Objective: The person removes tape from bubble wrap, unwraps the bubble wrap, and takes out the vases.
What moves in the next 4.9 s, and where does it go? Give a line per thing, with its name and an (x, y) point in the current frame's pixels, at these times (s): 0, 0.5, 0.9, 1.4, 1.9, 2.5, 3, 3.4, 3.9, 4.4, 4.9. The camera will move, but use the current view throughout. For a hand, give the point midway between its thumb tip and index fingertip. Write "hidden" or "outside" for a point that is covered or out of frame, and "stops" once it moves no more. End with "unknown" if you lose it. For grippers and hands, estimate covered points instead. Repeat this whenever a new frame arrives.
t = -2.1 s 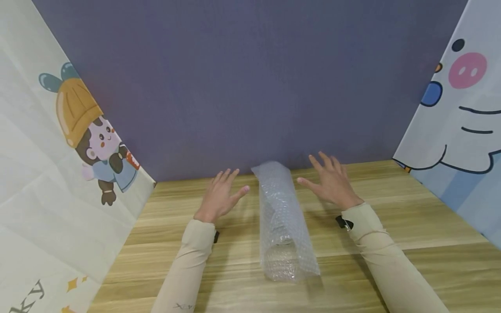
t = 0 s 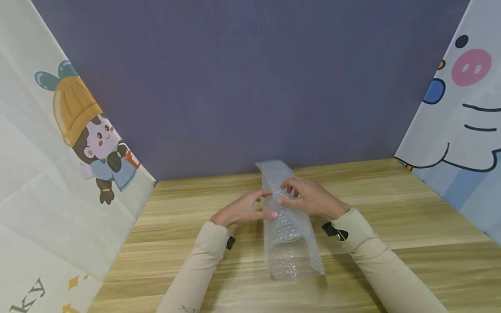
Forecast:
bubble wrap sheet: (288, 220) (292, 220) (293, 219) (292, 220) (291, 220) (292, 220) (289, 220) (290, 220) (291, 220) (297, 212) (302, 211)
left hand: (277, 204) (283, 202) (285, 202) (285, 202) (285, 202) (285, 202) (283, 202) (283, 203) (282, 200) (288, 194) (290, 198)
right hand: (281, 197) (287, 199) (289, 197) (290, 195) (290, 195) (290, 194) (287, 195) (288, 193) (292, 192) (300, 177) (314, 177)

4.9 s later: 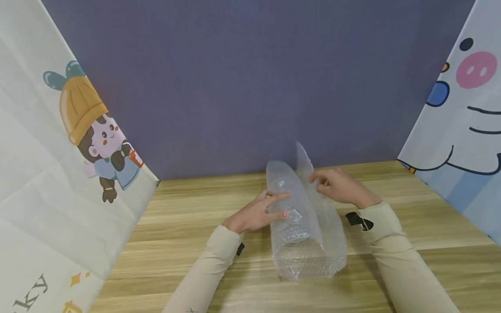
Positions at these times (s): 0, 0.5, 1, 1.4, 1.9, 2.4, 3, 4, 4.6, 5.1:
left hand: (292, 205) (290, 205) (287, 205) (287, 205) (289, 201) (287, 201) (284, 200) (282, 200) (292, 202) (309, 228)
right hand: (318, 185) (326, 187) (331, 186) (337, 179) (327, 180) (315, 199) (313, 206) (317, 194) (317, 195) (309, 206)

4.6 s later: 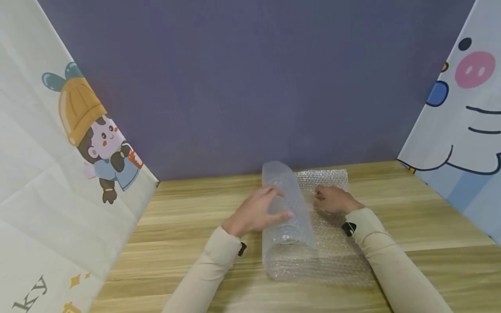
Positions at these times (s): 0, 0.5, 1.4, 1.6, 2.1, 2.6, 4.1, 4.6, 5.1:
bubble wrap sheet: (312, 225) (311, 226) (307, 233) (307, 233) (305, 239) (308, 224) (301, 222) (300, 224) (299, 216)
left hand: (291, 206) (308, 234) (295, 229) (292, 221) (278, 209) (278, 194) (276, 202) (271, 198) (268, 199)
right hand: (317, 199) (309, 210) (307, 216) (306, 217) (311, 221) (313, 209) (312, 207) (312, 208) (313, 201)

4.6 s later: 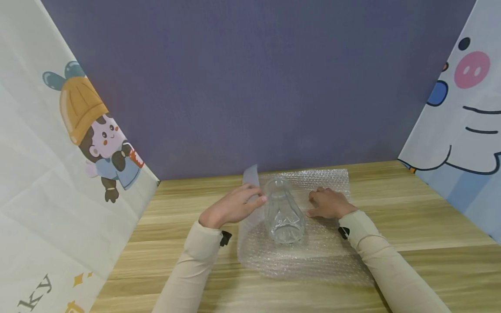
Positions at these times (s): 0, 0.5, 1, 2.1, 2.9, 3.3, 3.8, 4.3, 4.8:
bubble wrap sheet: (297, 225) (297, 218) (293, 221) (285, 223) (284, 218) stops
left hand: (268, 199) (265, 200) (255, 203) (229, 203) (218, 195) (244, 199) (262, 213) stops

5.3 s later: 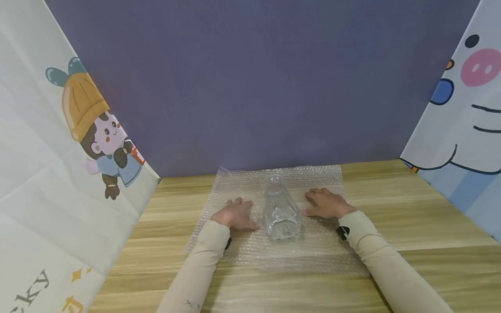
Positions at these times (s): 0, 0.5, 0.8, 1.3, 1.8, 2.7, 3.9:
right hand: (307, 205) (308, 205) (306, 201) (295, 194) (287, 201) stops

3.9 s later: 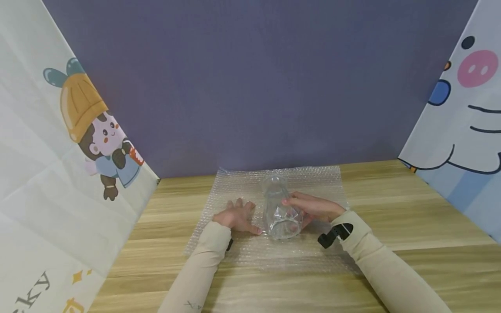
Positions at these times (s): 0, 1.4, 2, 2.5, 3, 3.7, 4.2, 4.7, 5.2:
clear glass vase: (282, 208) (289, 192) (295, 183) (300, 178) (302, 176) (304, 175) (305, 175) (307, 175) (310, 174)
right hand: (286, 203) (296, 189) (301, 183) (303, 184) (304, 185) (306, 179) (307, 178) (311, 177) (312, 176)

